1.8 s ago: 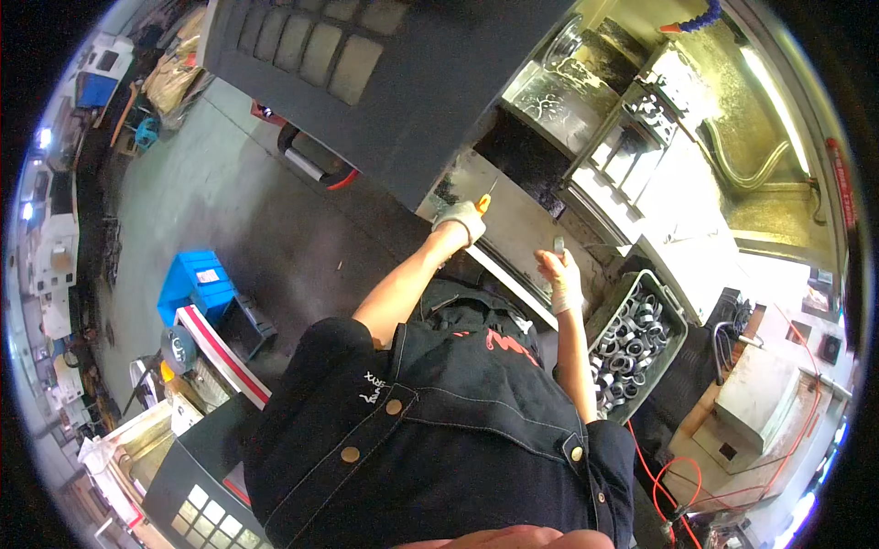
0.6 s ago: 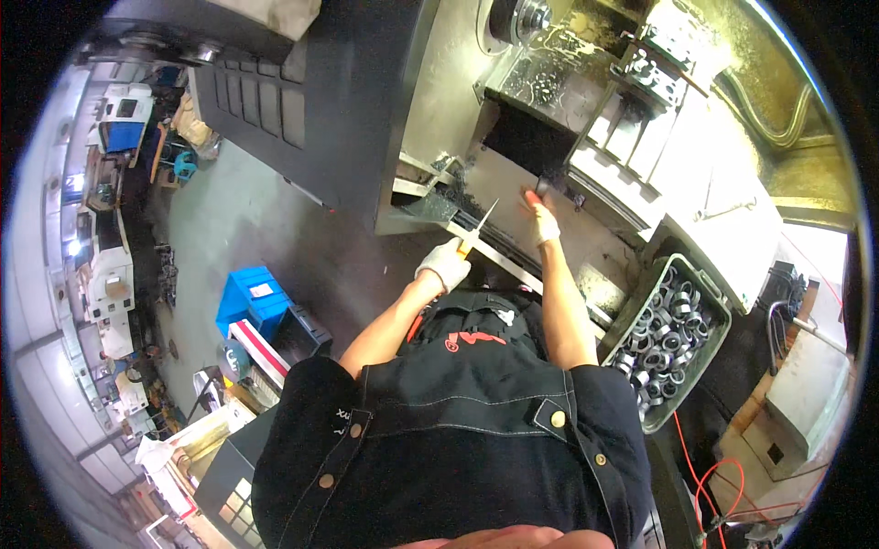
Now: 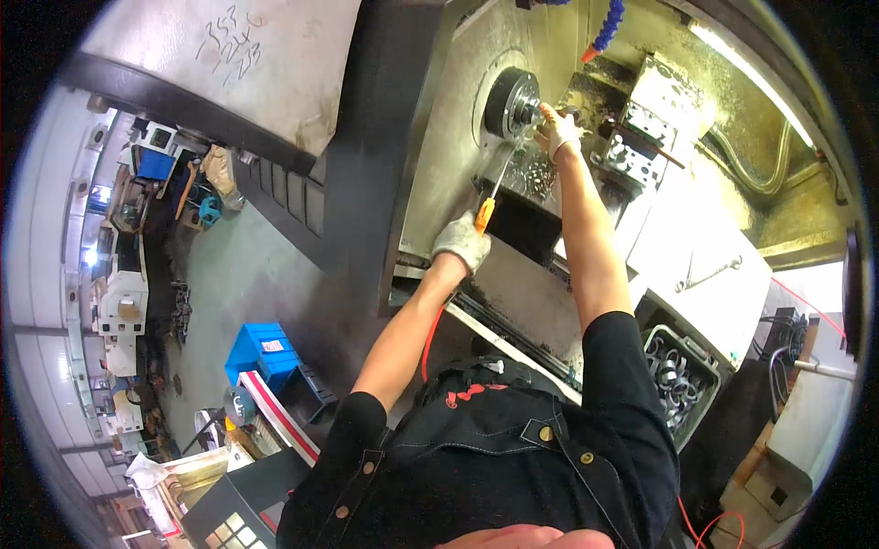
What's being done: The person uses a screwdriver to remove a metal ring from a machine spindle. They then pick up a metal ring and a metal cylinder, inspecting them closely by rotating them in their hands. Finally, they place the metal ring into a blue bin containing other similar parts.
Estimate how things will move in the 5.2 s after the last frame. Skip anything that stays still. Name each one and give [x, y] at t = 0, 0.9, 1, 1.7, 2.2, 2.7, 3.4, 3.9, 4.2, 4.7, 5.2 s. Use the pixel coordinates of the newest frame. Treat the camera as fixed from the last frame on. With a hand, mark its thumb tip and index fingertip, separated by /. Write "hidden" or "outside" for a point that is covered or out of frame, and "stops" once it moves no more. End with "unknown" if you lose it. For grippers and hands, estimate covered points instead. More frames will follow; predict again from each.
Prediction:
orange air blow gun with metal nozzle: [485, 214] [497, 190] [495, 192] [498, 173] [498, 181] [479, 236] [466, 296] [425, 339] [350, 345] [304, 298] [278, 213]
small metal ring: [535, 207] [540, 130] [541, 134] [540, 138] [544, 127] [537, 114] [531, 114] [527, 119] [533, 119] [530, 109] [524, 113]
small metal ring: [537, 111] [564, 113] hidden hidden hidden hidden hidden hidden hidden hidden hidden
left hand: [483, 234]/[474, 217] [492, 210]/[485, 197] [492, 211]/[485, 199] [495, 191]/[486, 180] [491, 200]/[482, 189] [476, 250]/[469, 235] [468, 309]/[463, 295] [441, 341]/[438, 319] [380, 339]/[370, 320] [317, 299]/[303, 271] [287, 223]/[273, 190]
right hand: [538, 103]/[552, 109] [551, 114]/[550, 118] [548, 113]/[541, 118] [543, 122]/[541, 121] [529, 126]/[534, 122] [523, 120]/[534, 105] [520, 123]/[532, 105] [526, 114]/[527, 119] [536, 116]/[534, 124] [538, 109]/[540, 111] [534, 114]/[535, 119]

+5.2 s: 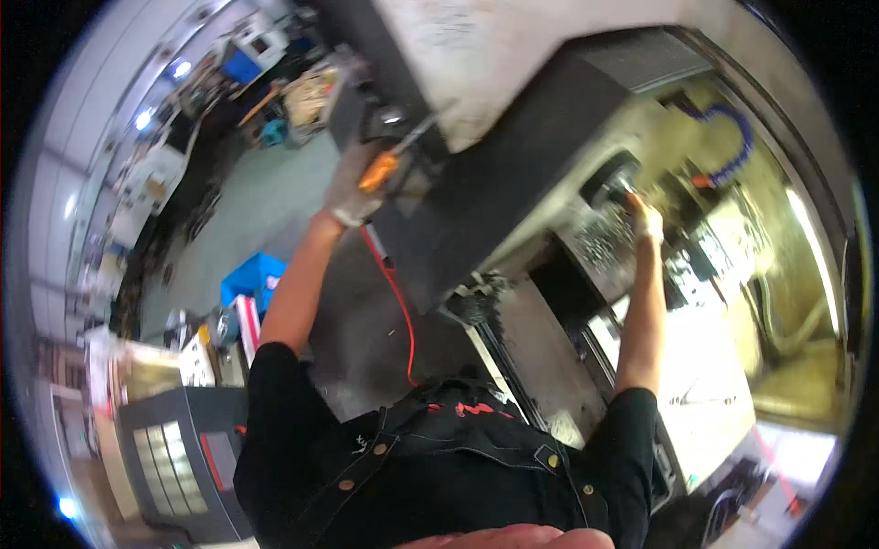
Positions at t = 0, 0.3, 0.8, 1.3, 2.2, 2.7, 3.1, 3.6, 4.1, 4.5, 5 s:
orange air blow gun with metal nozzle: [379, 170] [376, 170] [366, 178] [434, 185] [379, 342] [381, 412] [339, 422] [276, 401] [255, 391] [258, 397] [267, 453]
dark sliding lathe door with grid window: [446, 199] [446, 199] [446, 199] [446, 199] [478, 253] [549, 316] stops
small metal ring: hidden hidden hidden [573, 293] [477, 402] [480, 439] [354, 361] [263, 338] [236, 350] [220, 366] [221, 408]
left hand: [383, 184]/[385, 147] [381, 167]/[378, 124] [383, 173]/[383, 143] [426, 196]/[436, 169] [389, 355]/[389, 331] [377, 419]/[379, 400] [338, 429]/[339, 412] [277, 408]/[272, 391] [257, 398]/[253, 389] [261, 399]/[253, 397] [267, 451]/[257, 454]
right hand: [631, 195]/[629, 198] [630, 198]/[631, 198] [630, 201]/[632, 204] [581, 268]/[573, 264] [477, 377]/[487, 361] [492, 428]/[481, 422] [354, 343]/[343, 350] [262, 339]/[259, 328] [231, 346]/[235, 347] [216, 359]/[218, 365] [211, 392]/[216, 401]

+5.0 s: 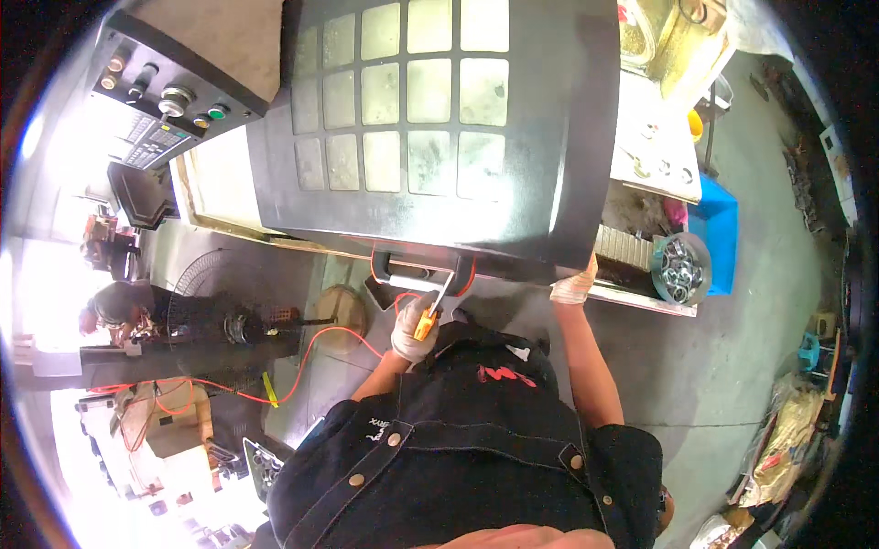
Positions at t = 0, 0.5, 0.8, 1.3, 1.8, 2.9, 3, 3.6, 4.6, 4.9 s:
orange air blow gun with metal nozzle: [426, 324] [413, 317] [418, 281] [452, 114] [462, 90] [420, 115] [421, 117] [431, 164] [348, 258] [239, 190]
glossy gray sliding lathe door with grid window: [433, 144] [323, 141] [280, 152] stops
small metal ring: [561, 228] [481, 183] [436, 162] [469, 150] [463, 129] [454, 93] [454, 93] [443, 70] [428, 75] [438, 76]
small metal ring: hidden hidden [429, 70] [429, 70] [429, 70] [429, 70] [429, 70] [441, 87] [446, 92] [447, 94]
left hand: [433, 318]/[435, 298] [423, 316]/[431, 285] [423, 286]/[426, 254] [451, 132]/[446, 127] [458, 106]/[455, 99] [418, 133]/[412, 123] [418, 135]/[413, 125] [427, 175]/[425, 162] [365, 241]/[364, 218] [237, 191]/[240, 165]
right hand: [591, 245]/[574, 229] [454, 221]/[451, 232] [455, 160]/[445, 169] [475, 160]/[469, 167] [464, 138]/[461, 140] [455, 76]/[452, 82] [455, 76]/[452, 81] [436, 74]/[446, 67] stops

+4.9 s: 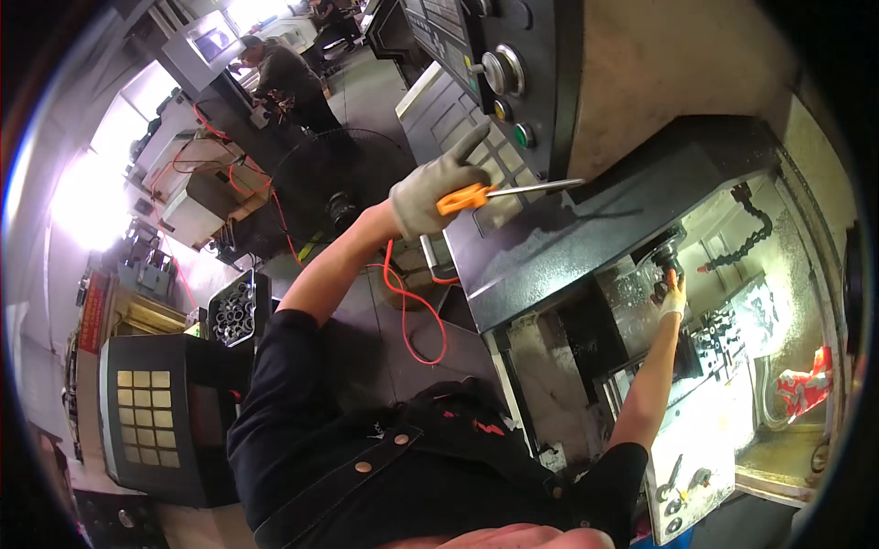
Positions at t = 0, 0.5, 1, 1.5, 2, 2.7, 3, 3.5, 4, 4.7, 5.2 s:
orange air blow gun with metal nozzle: [464, 199] [475, 168] [468, 201] [504, 220] [496, 220] [463, 199] [505, 222] [486, 230] [464, 480] outside outside
glossy gray sliding lathe door with grid window: [529, 220] [529, 220] [529, 220] [517, 222] [526, 224] [526, 224] [508, 226] [474, 278] outside stops
small metal ring: [658, 292] [662, 294] [601, 306] [484, 360] [584, 340] [540, 361] [516, 372] [489, 381] [545, 490] outside outside
left hand: [462, 197]/[489, 183] [492, 186]/[514, 167] [510, 206]/[539, 190] [525, 211]/[549, 196] [516, 209]/[534, 187] [490, 210]/[516, 191] [524, 221]/[543, 201] [495, 205]/[528, 181] [463, 445]/[485, 445] [476, 525]/[495, 530] [478, 539]/[495, 542]
right hand: [671, 268]/[678, 267] [678, 272]/[685, 274] [638, 298]/[628, 297] [494, 343]/[499, 330] [606, 323]/[602, 318] [674, 284]/[671, 279] [533, 352]/[529, 340] [506, 356]/[506, 341] [569, 487]/[568, 469] outside outside

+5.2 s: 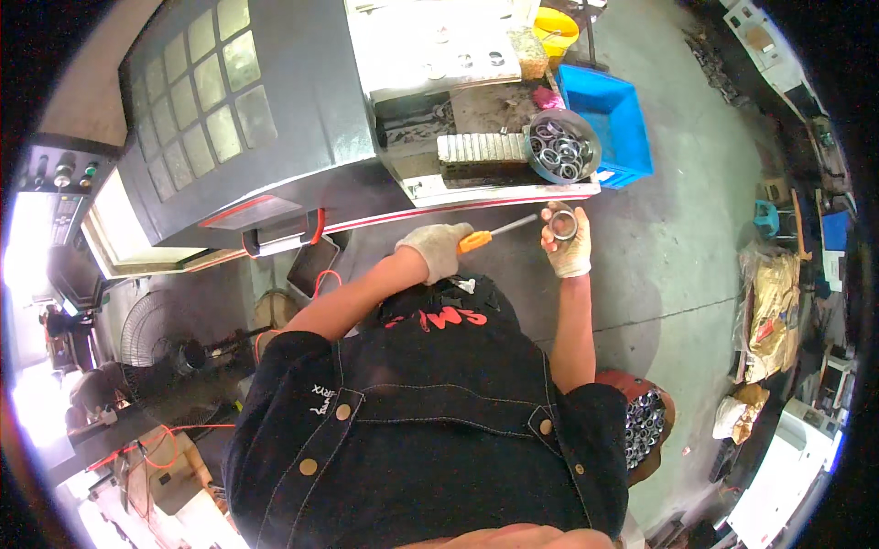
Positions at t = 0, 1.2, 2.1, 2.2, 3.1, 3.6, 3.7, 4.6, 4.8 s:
orange air blow gun with metal nozzle: [475, 240] [416, 266] [281, 250] [282, 247] [299, 242] stops
glossy gray sliding lathe door with grid window: [240, 117] [240, 117] [226, 136] [225, 134] [255, 106] stops
small metal ring: [562, 225] [497, 224] [441, 253] [445, 246] [478, 145] [486, 183] [481, 188] [484, 153] [482, 173]
dark steel ring gauge: [496, 58] [496, 58] [496, 58] [496, 58] [496, 58] [496, 58] [496, 58] [517, 90] [512, 117]
left hand: [454, 260]/[468, 242] [406, 288]/[422, 268] [315, 252]/[296, 233] [315, 253]/[298, 236] [387, 268]/[387, 267] [459, 167]/[491, 167] [456, 176]/[485, 173] [471, 135]/[496, 142] [477, 156]/[497, 154]
right hand: [583, 208]/[555, 207] [509, 200]/[487, 209] [441, 235]/[434, 237] [444, 232]/[438, 230] [476, 142]/[468, 138] [495, 110]/[482, 95] [503, 67]/[496, 55] [539, 78]/[508, 66] [536, 109]/[513, 97]

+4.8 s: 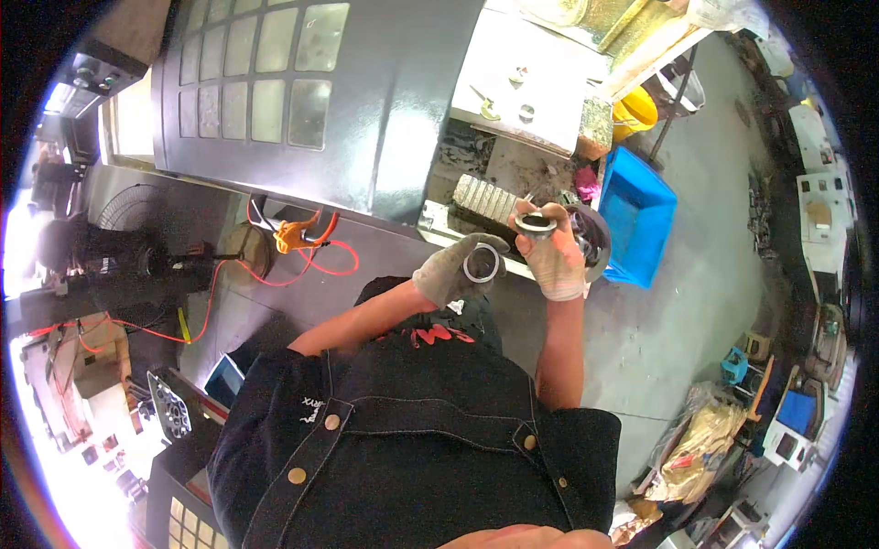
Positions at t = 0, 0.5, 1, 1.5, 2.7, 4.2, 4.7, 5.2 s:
small metal ring: [481, 262] [425, 312] [439, 308] [448, 339] [474, 350] [484, 271] [489, 255] [500, 263]
dark steel ring gauge: [536, 224] [481, 289] [455, 313] [462, 345] [487, 355] [557, 130] hidden hidden
short steel cylinder gauge: [526, 113] [526, 113] [526, 113] [526, 113] [526, 113] [526, 113] [522, 110] [552, 163]
left hand: [483, 248]/[504, 247] [434, 317]/[454, 266] [447, 335]/[461, 281] [427, 335]/[473, 305] [463, 349]/[497, 323] [475, 260]/[486, 254] [478, 244]/[486, 237] [492, 251]/[505, 244]
right hand: [561, 234]/[548, 207] [460, 304]/[492, 279] [439, 335]/[463, 284] [444, 374]/[470, 317] [466, 383]/[500, 331] [549, 132]/[559, 116] [534, 120]/[538, 107] [573, 174]/[562, 163]

